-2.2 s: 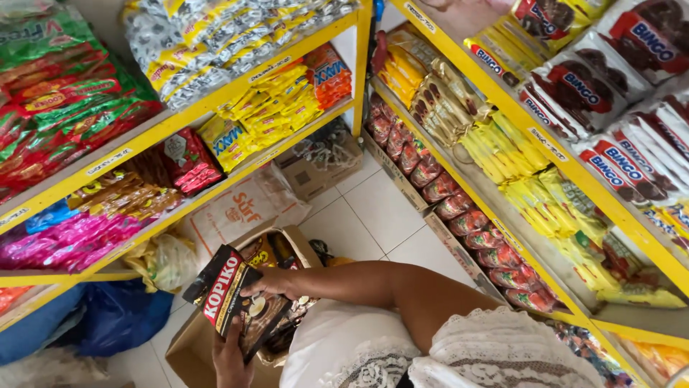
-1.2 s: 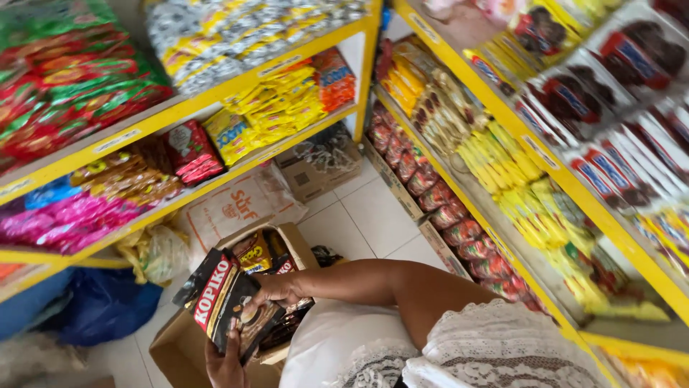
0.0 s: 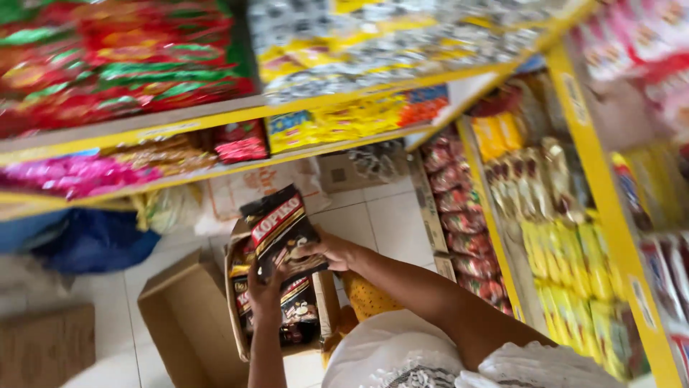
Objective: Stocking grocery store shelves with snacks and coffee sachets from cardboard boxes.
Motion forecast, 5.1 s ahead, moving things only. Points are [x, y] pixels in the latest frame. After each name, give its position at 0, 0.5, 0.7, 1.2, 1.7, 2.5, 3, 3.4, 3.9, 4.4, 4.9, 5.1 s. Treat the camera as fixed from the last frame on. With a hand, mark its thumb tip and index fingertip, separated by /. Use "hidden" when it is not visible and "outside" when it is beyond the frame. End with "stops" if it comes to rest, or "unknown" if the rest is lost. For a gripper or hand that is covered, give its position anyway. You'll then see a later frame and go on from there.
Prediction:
black Kopiko candy bag: [282, 233] [267, 209] [266, 217] [270, 255] [286, 274] [263, 224] [252, 191] [255, 223] [246, 225] [238, 226] [257, 178] [240, 160]
left hand: [281, 270]/[261, 256] [271, 248]/[258, 242] [273, 254]/[261, 248] [285, 286]/[280, 284] [299, 291]/[294, 287] [274, 243]/[269, 239] [267, 212]/[262, 207] [265, 246]/[260, 244] [256, 248]/[254, 246] [253, 245]/[253, 242] [247, 201]/[244, 195] [251, 175]/[247, 171]
right hand: [298, 255]/[289, 237] [284, 228]/[270, 209] [284, 233]/[274, 217] [293, 270]/[283, 259] [312, 276]/[308, 274] [292, 220]/[288, 220] [279, 178]/[273, 177] [262, 128]/[266, 127] [259, 128]/[261, 130] [262, 124]/[265, 126] [286, 114]/[283, 120] [284, 112]/[280, 115]

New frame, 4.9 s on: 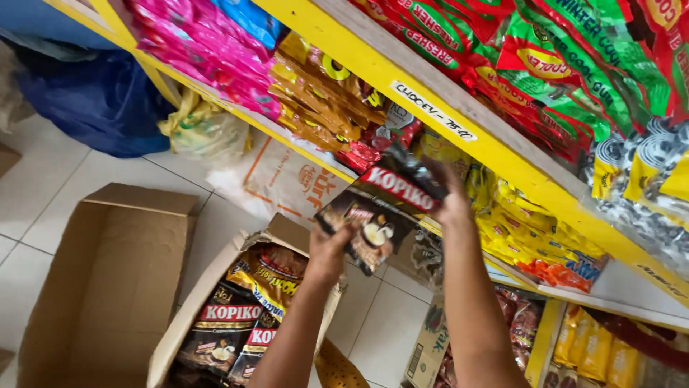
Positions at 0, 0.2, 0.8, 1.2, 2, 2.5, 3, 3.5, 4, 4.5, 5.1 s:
black Kopiko candy bag: [382, 210] [411, 187] [394, 140] [396, 128] [378, 164] stops
black Kopiko candy bag: [254, 351] [254, 351] [254, 351] [254, 351] [254, 351] [269, 354] [281, 373] [305, 382] [367, 251] [405, 164] [381, 139]
left hand: [353, 226]/[350, 215] [387, 205]/[381, 193] [373, 200]/[363, 186] [348, 291]/[347, 277] [267, 379]/[263, 370] [256, 378]/[232, 375] outside outside [331, 276]/[321, 267] [381, 180]/[370, 174] [365, 141]/[352, 144]
right hand: [445, 163]/[429, 163] [484, 173]/[457, 165] [415, 131]/[417, 122] [411, 118]/[414, 116] [369, 245]/[378, 244] [295, 343]/[302, 314] [305, 358]/[310, 348] outside/[300, 384] [370, 270]/[371, 253] [420, 177]/[427, 155] [406, 132]/[409, 127]

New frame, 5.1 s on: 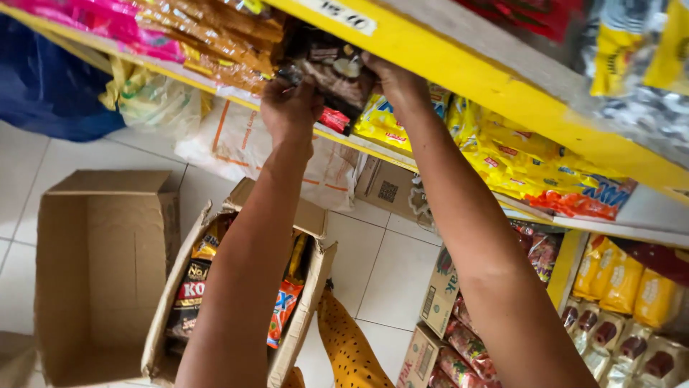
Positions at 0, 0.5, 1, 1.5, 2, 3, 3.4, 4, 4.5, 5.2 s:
black Kopiko candy bag: [332, 70] [337, 75] [324, 98] stops
black Kopiko candy bag: [192, 299] [192, 299] [192, 299] [192, 299] [201, 319] [257, 351] [259, 353] [255, 347] [248, 337] [315, 173]
left hand: [310, 76]/[295, 83] [285, 133]/[277, 127] [170, 332]/[168, 331] [209, 331]/[202, 334] [221, 344]/[221, 342] [206, 310]/[182, 312] [204, 344]/[192, 340] [215, 327]/[196, 332] [208, 332]/[192, 336] [276, 220]/[265, 200]
right hand: [365, 55]/[371, 47] [373, 47]/[396, 37] [325, 249]/[328, 242] [241, 319]/[240, 313] [240, 312]/[246, 306] [289, 348]/[295, 332] [291, 352]/[295, 333] [286, 345]/[291, 328] [288, 334]/[286, 319] [362, 196]/[366, 181]

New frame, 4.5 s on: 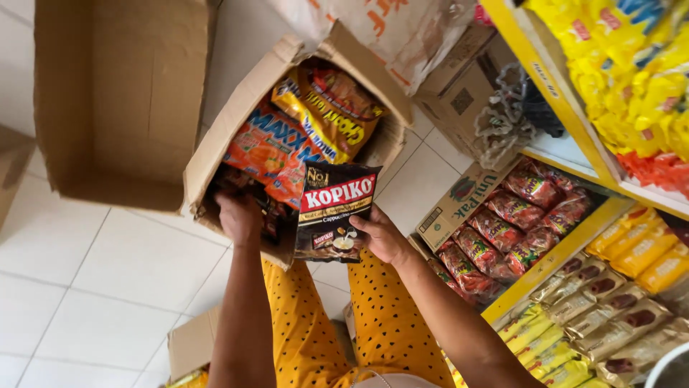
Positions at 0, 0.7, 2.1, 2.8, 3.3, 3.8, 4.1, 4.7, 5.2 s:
black Kopiko candy bag: [335, 211] [600, 31] hidden hidden hidden hidden hidden hidden hidden
black Kopiko candy bag: [256, 205] [256, 205] [256, 205] [245, 216] [229, 232] [238, 254] [263, 263] [517, 78] outside
left hand: [252, 191]/[233, 191] [463, 84]/[457, 52] [280, 214]/[276, 205] [231, 182]/[225, 187] [209, 251]/[203, 251] [194, 272]/[189, 269] [221, 280]/[224, 278] [452, 144]/[451, 120] outside
right hand: [353, 218]/[349, 203] [548, 93]/[558, 75] [323, 224]/[322, 213] [280, 230]/[284, 219] [285, 237]/[282, 231] [286, 268]/[281, 250] [312, 264]/[308, 248] [536, 135]/[532, 98] outside

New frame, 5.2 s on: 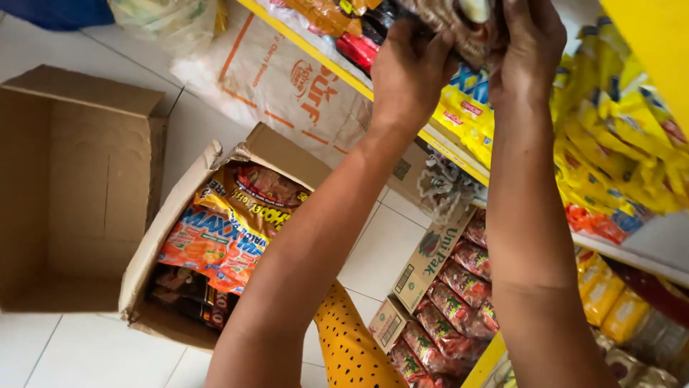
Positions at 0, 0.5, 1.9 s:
black Kopiko candy bag: [458, 22] [475, 41] hidden
left hand: [451, 32]/[436, 42] [381, 196]/[376, 194] [163, 328]/[159, 322]
right hand: outside [520, 60]/[500, 47] [239, 329]/[237, 323]

